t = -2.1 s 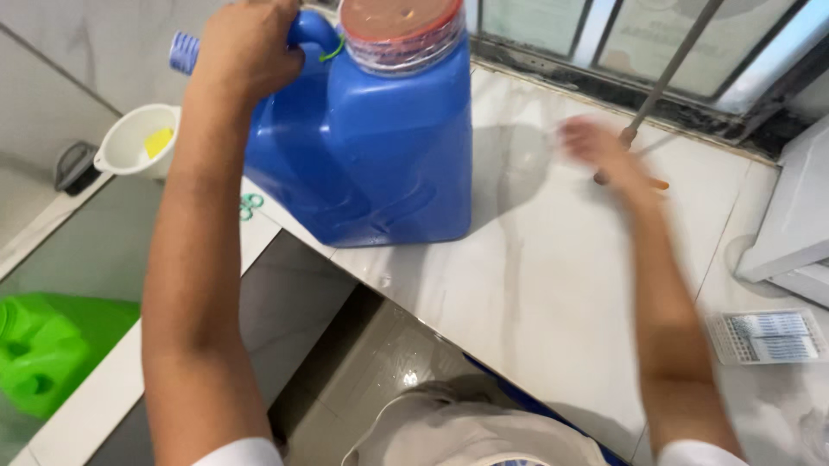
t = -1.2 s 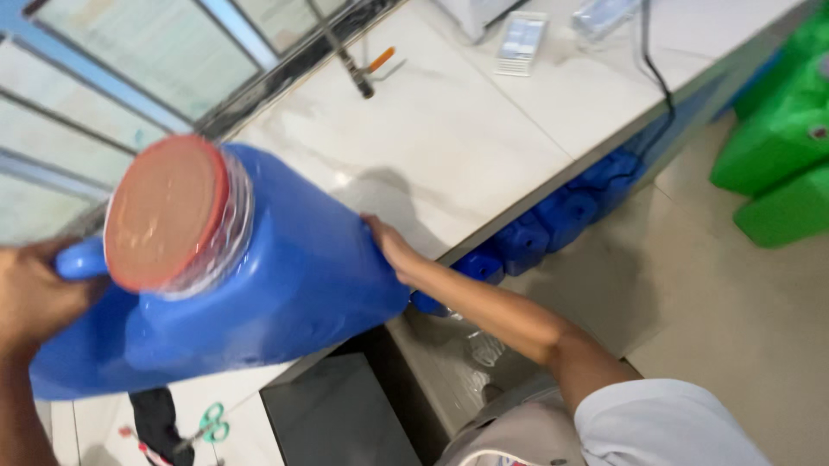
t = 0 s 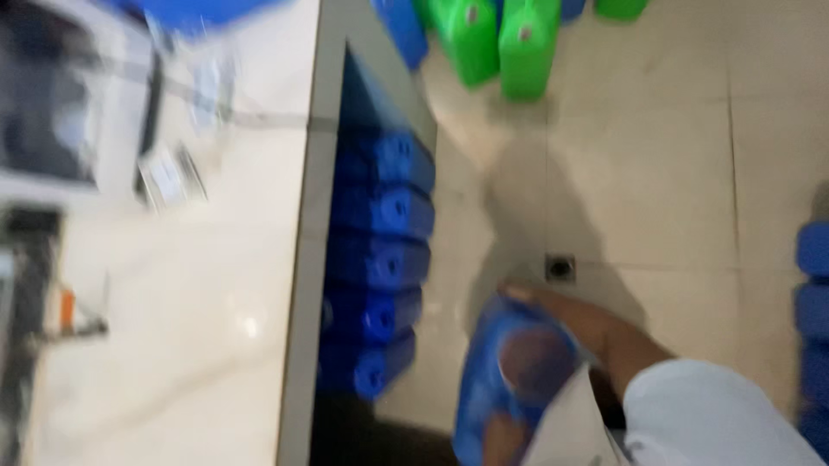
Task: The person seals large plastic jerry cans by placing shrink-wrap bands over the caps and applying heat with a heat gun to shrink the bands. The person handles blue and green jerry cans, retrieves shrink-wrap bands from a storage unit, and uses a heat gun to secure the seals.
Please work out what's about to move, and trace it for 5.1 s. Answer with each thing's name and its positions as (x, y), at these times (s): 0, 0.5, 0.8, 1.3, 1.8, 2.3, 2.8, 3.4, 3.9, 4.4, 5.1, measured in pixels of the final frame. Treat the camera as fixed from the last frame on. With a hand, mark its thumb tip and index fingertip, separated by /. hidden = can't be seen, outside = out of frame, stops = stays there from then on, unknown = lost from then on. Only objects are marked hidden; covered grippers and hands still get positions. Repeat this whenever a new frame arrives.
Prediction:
blue jerry can with red-brown lid: (508, 375) (523, 291) (530, 249) (605, 18) hidden hidden hidden hidden hidden hidden (538, 110)
black cloth with blue patch: outside outside outside outside outside outside outside outside outside outside (260, 335)
left hand: (515, 409)/(507, 401) (438, 297)/(436, 304) (541, 259)/(541, 268) (611, 49)/(586, 44) (405, 224)/(397, 220) outside outside outside outside outside (286, 428)/(266, 433)
right hand: (491, 285)/(496, 295) (736, 222)/(734, 236) (715, 180)/(708, 194) (763, 155)/(757, 167) (472, 119)/(466, 120) outside outside outside outside outside (238, 277)/(221, 269)

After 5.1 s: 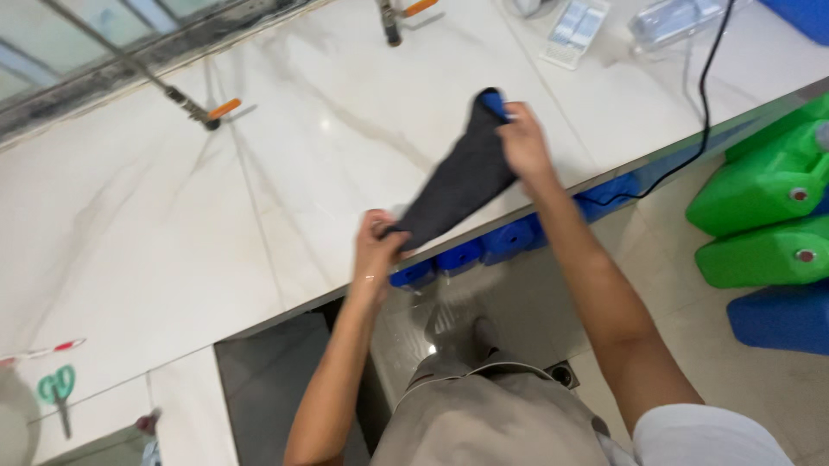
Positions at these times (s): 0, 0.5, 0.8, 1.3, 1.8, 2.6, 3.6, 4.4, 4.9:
black cloth with blue patch: (460, 175) (547, 144) (444, 160) (224, 263) (162, 287) (387, 128) (187, 263) (175, 186) (153, 161)
left hand: (403, 240)/(390, 226) (548, 205)/(555, 169) (464, 222)/(462, 186) (257, 311)/(253, 277) (216, 331)/(196, 310) (387, 177)/(392, 145) (216, 320)/(216, 277) (187, 218)/(178, 194) (186, 185)/(171, 167)
right hand: (500, 129)/(500, 110) (542, 109)/(577, 82) (422, 123)/(423, 89) (179, 252)/(162, 223) (128, 245)/(115, 233) (362, 83)/(375, 56) (130, 252)/(112, 228) (145, 109)/(128, 84) (99, 128)/(87, 102)

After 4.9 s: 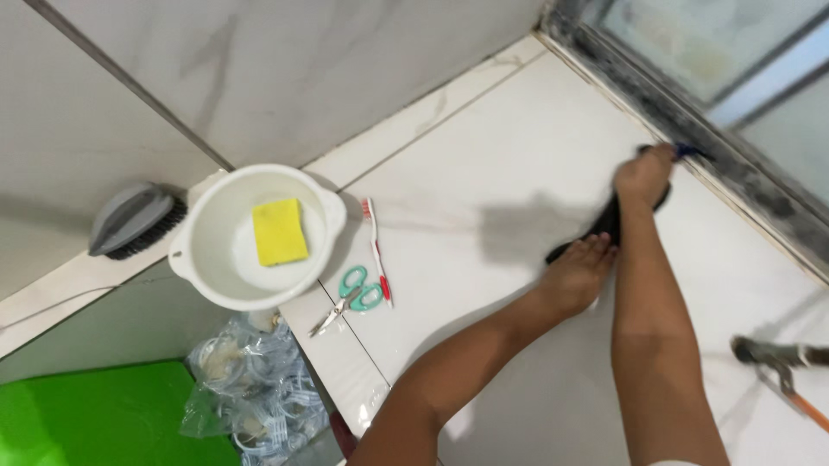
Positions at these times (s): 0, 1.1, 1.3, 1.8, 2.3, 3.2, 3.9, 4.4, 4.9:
black cloth with blue patch: (615, 214) (427, 227) (418, 238) (371, 318) (355, 330) (383, 324) outside outside (188, 400)
teal-handled scissors: (350, 299) (336, 316) (319, 339) outside (426, 298) (440, 278) stops
red and white toothbrush: (377, 251) (381, 250) (371, 257) (298, 363) (475, 253) (469, 246) stops
knife with dark red handle: (332, 417) (332, 417) (332, 417) (332, 417) (332, 417) (310, 414) (327, 421) stops
left hand: (601, 269)/(617, 240) (385, 272)/(380, 268) (370, 285)/(361, 285) (271, 395)/(278, 379) (480, 274)/(459, 228) (377, 461)/(369, 433) (338, 420)/(344, 383) outside/(225, 443) (231, 387)/(228, 380)
right hand: (641, 146)/(672, 123) (379, 188)/(372, 159) (378, 201)/(366, 178) (333, 265)/(334, 237) (319, 294)/(324, 254) (376, 283)/(360, 270) outside outside/(143, 457) (91, 408)/(101, 403)

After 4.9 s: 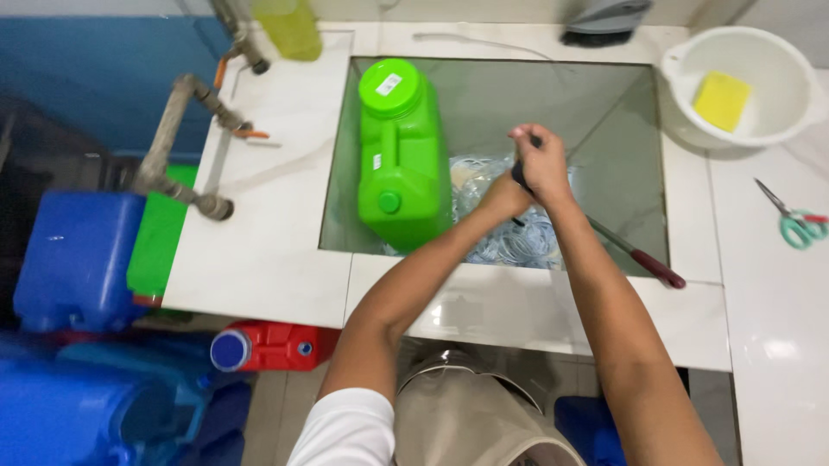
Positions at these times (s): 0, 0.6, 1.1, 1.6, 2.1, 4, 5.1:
black cloth with blue patch: (523, 171) (470, 194) (292, 222) (312, 228) (312, 228) hidden hidden
green jerry can with red caps: (159, 236) (159, 236) (159, 236) (159, 236) (166, 233) outside outside
left hand: (550, 185)/(537, 182) (449, 199)/(456, 178) (286, 236)/(261, 209) (194, 284)/(198, 286) (189, 264)/(186, 265) unknown
right hand: (512, 123)/(508, 127) (464, 161)/(476, 165) (348, 165)/(359, 152) (441, 205)/(444, 195) (444, 223)/(450, 203) outside outside

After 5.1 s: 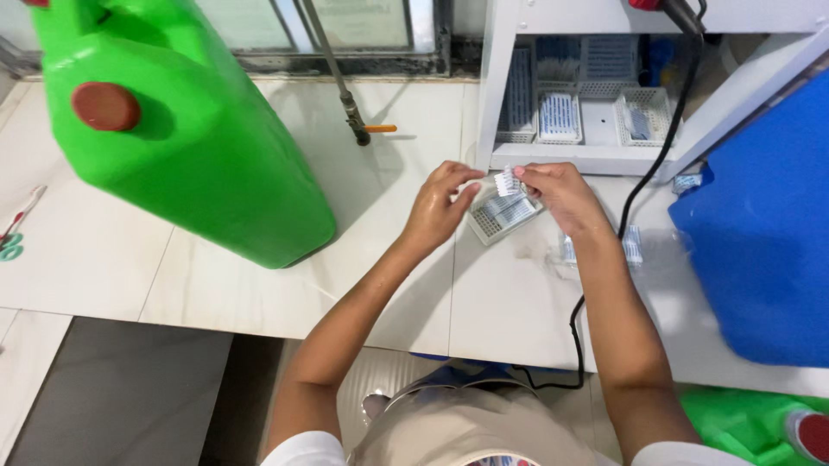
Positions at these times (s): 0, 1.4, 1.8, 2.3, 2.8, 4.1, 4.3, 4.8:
white printed shrink-wrap band: (508, 183) (102, 102) (107, 90) (100, 97) (147, 111) (122, 74) (137, 75) (138, 85)
red and black heat gun: (663, 8) outside outside (484, 4) (430, 71) (423, 87) stops
left hand: (476, 188)/(479, 174) (125, 112)/(111, 107) (98, 93)/(113, 93) (80, 103)/(97, 104) (156, 131)/(135, 101) (98, 68)/(101, 74) (114, 80)/(110, 71) (162, 98)/(121, 69)
right hand: (521, 173)/(516, 183) outside (540, 5)/outside (546, 102)/(503, 91) (470, 156)/(428, 138) (452, 167)/(409, 152) (450, 169)/(405, 154) (441, 159)/(406, 160)

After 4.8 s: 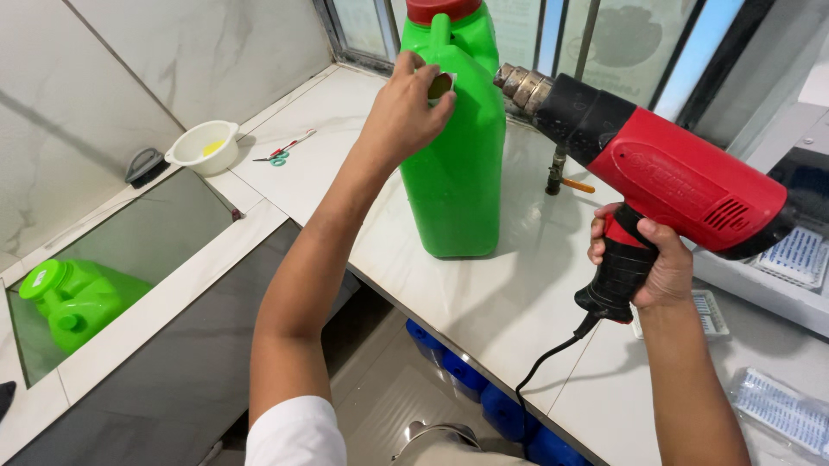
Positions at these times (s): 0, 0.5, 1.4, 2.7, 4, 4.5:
red and black heat gun: (658, 162) (644, 164) (654, 159) (607, 159) (656, 147) hidden
left hand: (449, 99)/(437, 72) (451, 113)/(431, 59) (446, 94)/(433, 72) (436, 113)/(400, 55) (403, 103)/(400, 56) (475, 44)/(451, 28)
right hand: (644, 227)/(604, 216) (633, 228)/(596, 217) (643, 222)/(603, 215) (597, 218)/(573, 211) (625, 220)/(623, 196) (792, 134)/(809, 128)

